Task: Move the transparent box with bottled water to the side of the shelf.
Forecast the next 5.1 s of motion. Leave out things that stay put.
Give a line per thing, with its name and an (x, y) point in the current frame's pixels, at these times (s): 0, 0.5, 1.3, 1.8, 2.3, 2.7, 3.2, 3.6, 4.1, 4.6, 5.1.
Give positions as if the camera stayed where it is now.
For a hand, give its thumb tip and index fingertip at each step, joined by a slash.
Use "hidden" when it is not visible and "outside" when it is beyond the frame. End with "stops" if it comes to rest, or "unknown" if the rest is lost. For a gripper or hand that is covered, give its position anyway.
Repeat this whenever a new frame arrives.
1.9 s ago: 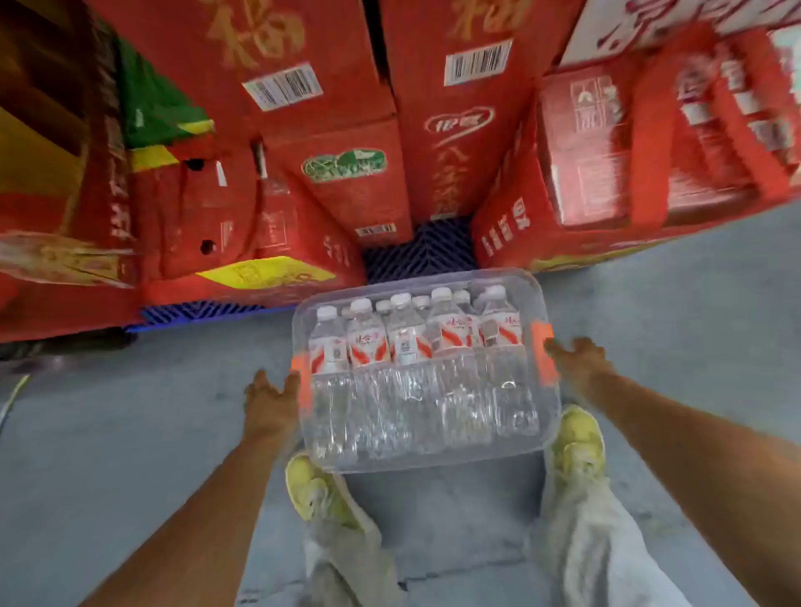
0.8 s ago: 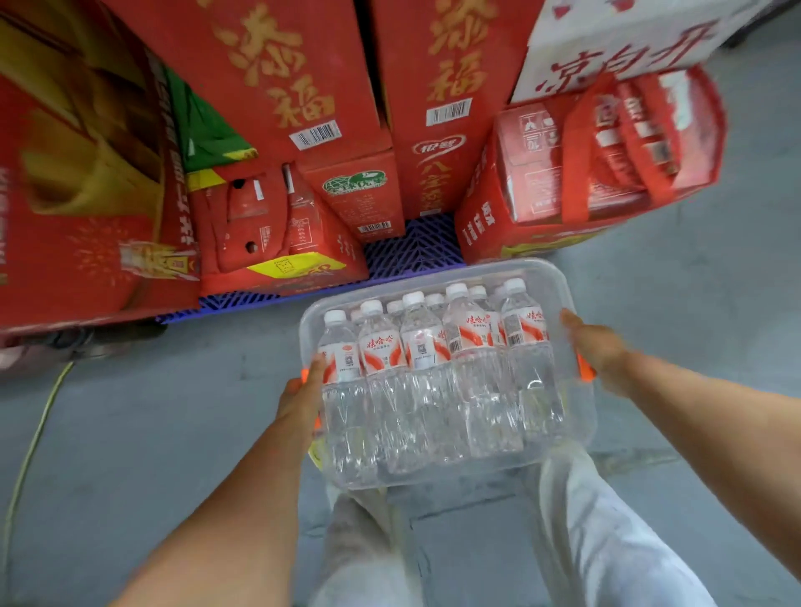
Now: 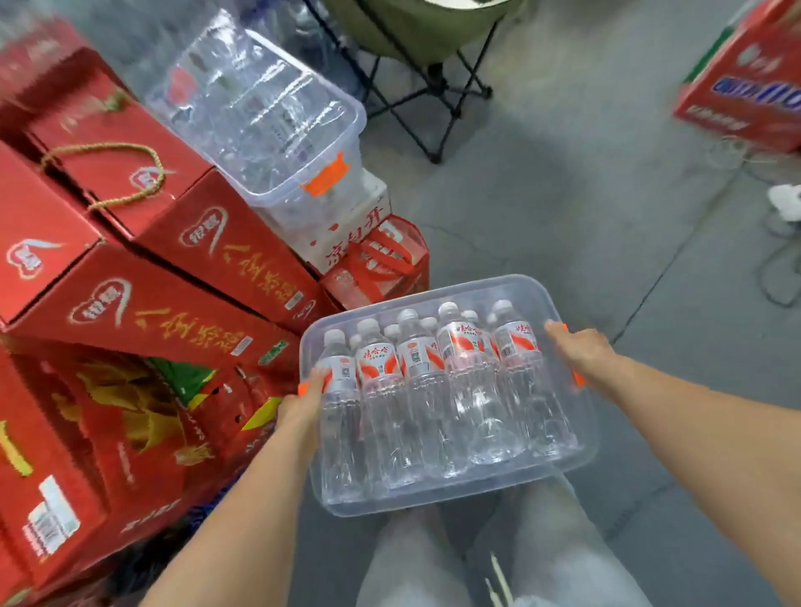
clear plastic box of red-label water bottles: (448, 395) (614, 404) outside outside outside outside outside outside outside outside hidden
left hand: (322, 358)/(313, 397) (528, 280)/(477, 306) outside outside outside outside outside outside outside unknown
right hand: (549, 320)/(561, 353) (776, 413)/(769, 446) outside outside unknown

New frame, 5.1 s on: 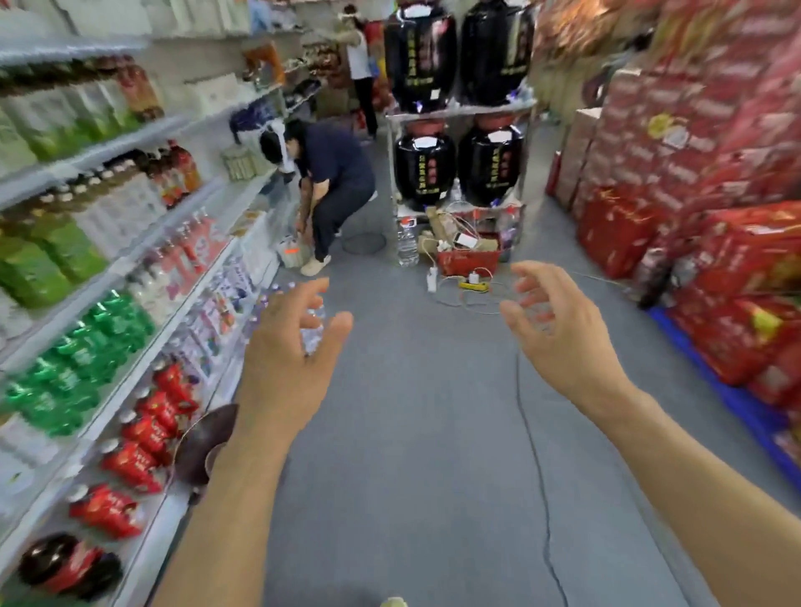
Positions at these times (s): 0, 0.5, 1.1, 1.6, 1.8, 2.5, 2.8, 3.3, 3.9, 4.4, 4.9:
left hand: (341, 317)/(328, 284) (580, 217)/(586, 195) outside outside outside outside outside outside outside outside outside
right hand: (504, 304)/(510, 269) (744, 264)/(769, 237) outside outside outside outside outside outside outside unknown

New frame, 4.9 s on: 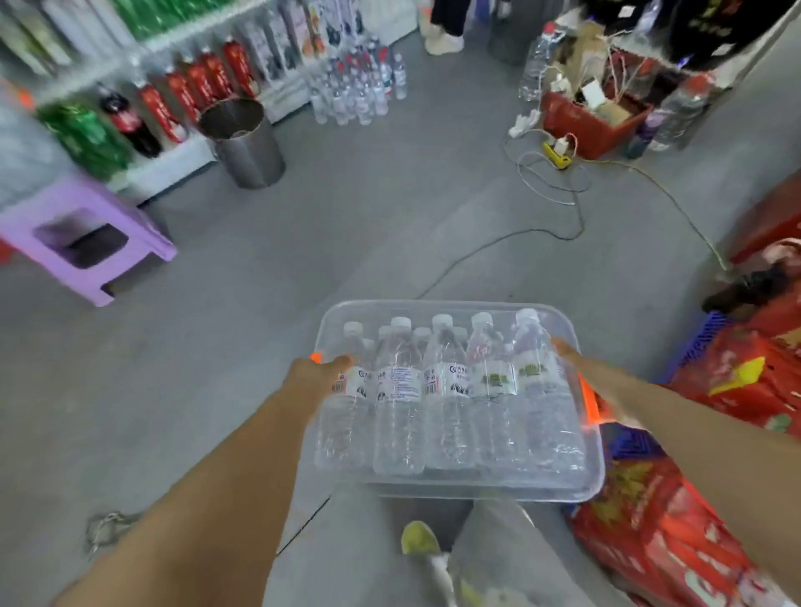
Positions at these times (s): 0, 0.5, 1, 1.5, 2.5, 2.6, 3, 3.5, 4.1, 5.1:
clear plastic box of white-label water bottles: (457, 400) (299, 267) (218, 171) (220, 115) (240, 118) (242, 122) (243, 127) (248, 127) (242, 120) (246, 110)
left hand: (351, 352)/(324, 360) (169, 235)/(156, 264) (93, 124)/(86, 137) (113, 61)/(109, 92) (165, 79)/(163, 94) (168, 83)/(165, 99) (169, 84)/(166, 101) (173, 81)/(170, 99) (167, 67)/(158, 80) outside
right hand: (553, 341)/(560, 375) (301, 155)/(334, 196) (210, 67)/(240, 92) outside/(233, 38) (221, 34)/(237, 43) (223, 40)/(238, 47) (224, 41)/(240, 52) (226, 35)/(242, 49) (226, 33)/(239, 37) outside

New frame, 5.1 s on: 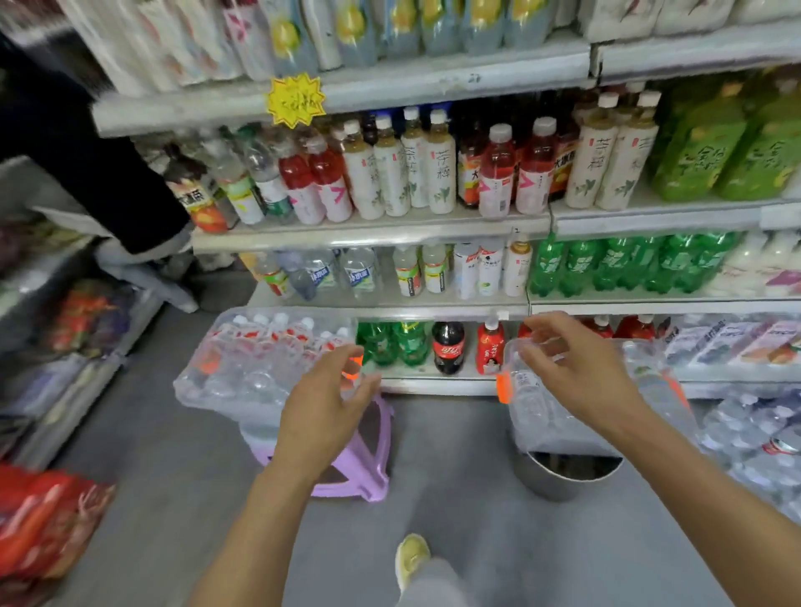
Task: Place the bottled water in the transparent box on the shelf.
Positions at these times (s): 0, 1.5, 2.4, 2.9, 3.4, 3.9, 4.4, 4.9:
red-label water bottle: hidden (297, 356) (256, 242) (225, 120) outside outside outside outside
red-label water bottle: hidden (240, 354) (191, 242) (154, 121) outside outside outside outside
left hand: (375, 376)/(364, 350) (254, 356)/(228, 345) (204, 264)/(189, 244) (179, 142)/(146, 110) outside outside outside outside
right hand: (518, 347)/(521, 326) (274, 355)/(305, 359) (246, 272)/(264, 254) (205, 150)/(229, 118) outside outside outside outside

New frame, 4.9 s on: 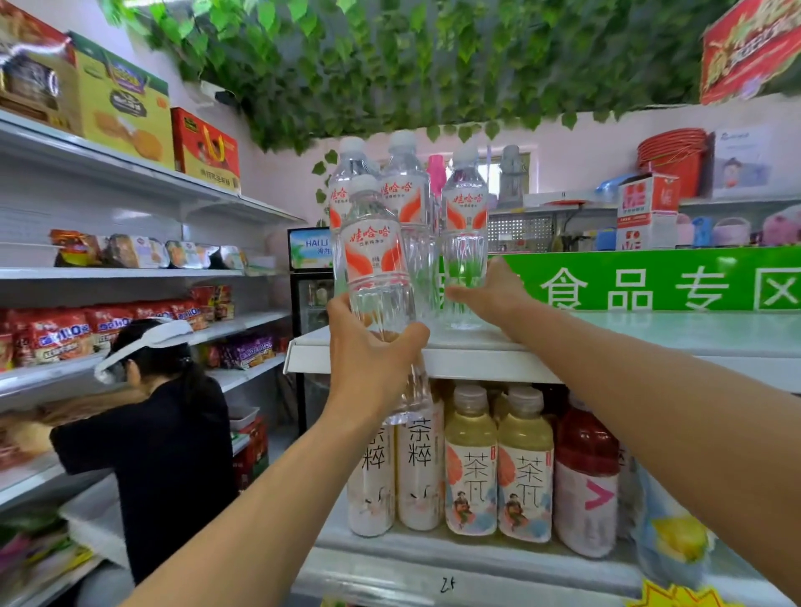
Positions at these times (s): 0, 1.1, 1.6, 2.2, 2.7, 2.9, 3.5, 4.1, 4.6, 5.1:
red-label water bottle: (382, 298) (466, 255) (470, 229) (457, 237) (459, 240) (457, 238) (457, 240) (456, 247) stops
left hand: (419, 323)/(372, 291) (509, 299)/(439, 246) (491, 335)/(469, 276) (523, 349)/(475, 299) (524, 333)/(488, 304) (464, 263)/(441, 226) (435, 295)/(326, 238) (432, 295)/(334, 245) (409, 554)/(381, 495) outside
right hand: (444, 287)/(489, 261) (428, 238)/(434, 244) (435, 225)/(451, 214) (439, 288)/(458, 277) (447, 287)/(461, 283) (442, 287)/(455, 280) (439, 286)/(462, 271) (458, 275)/(486, 252) (505, 541)/(511, 478) outside

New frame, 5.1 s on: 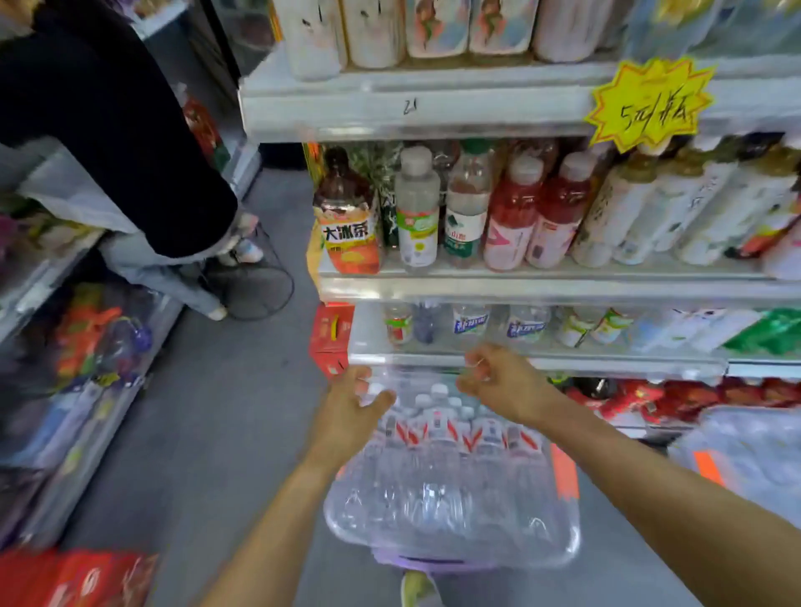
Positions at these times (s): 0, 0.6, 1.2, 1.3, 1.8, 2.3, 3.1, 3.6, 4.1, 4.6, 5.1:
red-label water bottle: (441, 461) (438, 455) (469, 410) (476, 388) (517, 81) hidden outside outside hidden hidden hidden
red-label water bottle: hidden (371, 449) (381, 415) (376, 391) (343, 133) outside outside outside hidden hidden outside
left hand: (391, 396)/(374, 378) (385, 462)/(349, 424) (401, 415)/(381, 404) (405, 399)/(371, 378) (407, 141)/(297, 56) unknown
right hand: (457, 384)/(467, 368) (424, 476)/(439, 470) (445, 428)/(469, 414) (457, 403)/(471, 390) (465, 148)/(494, 103) unknown

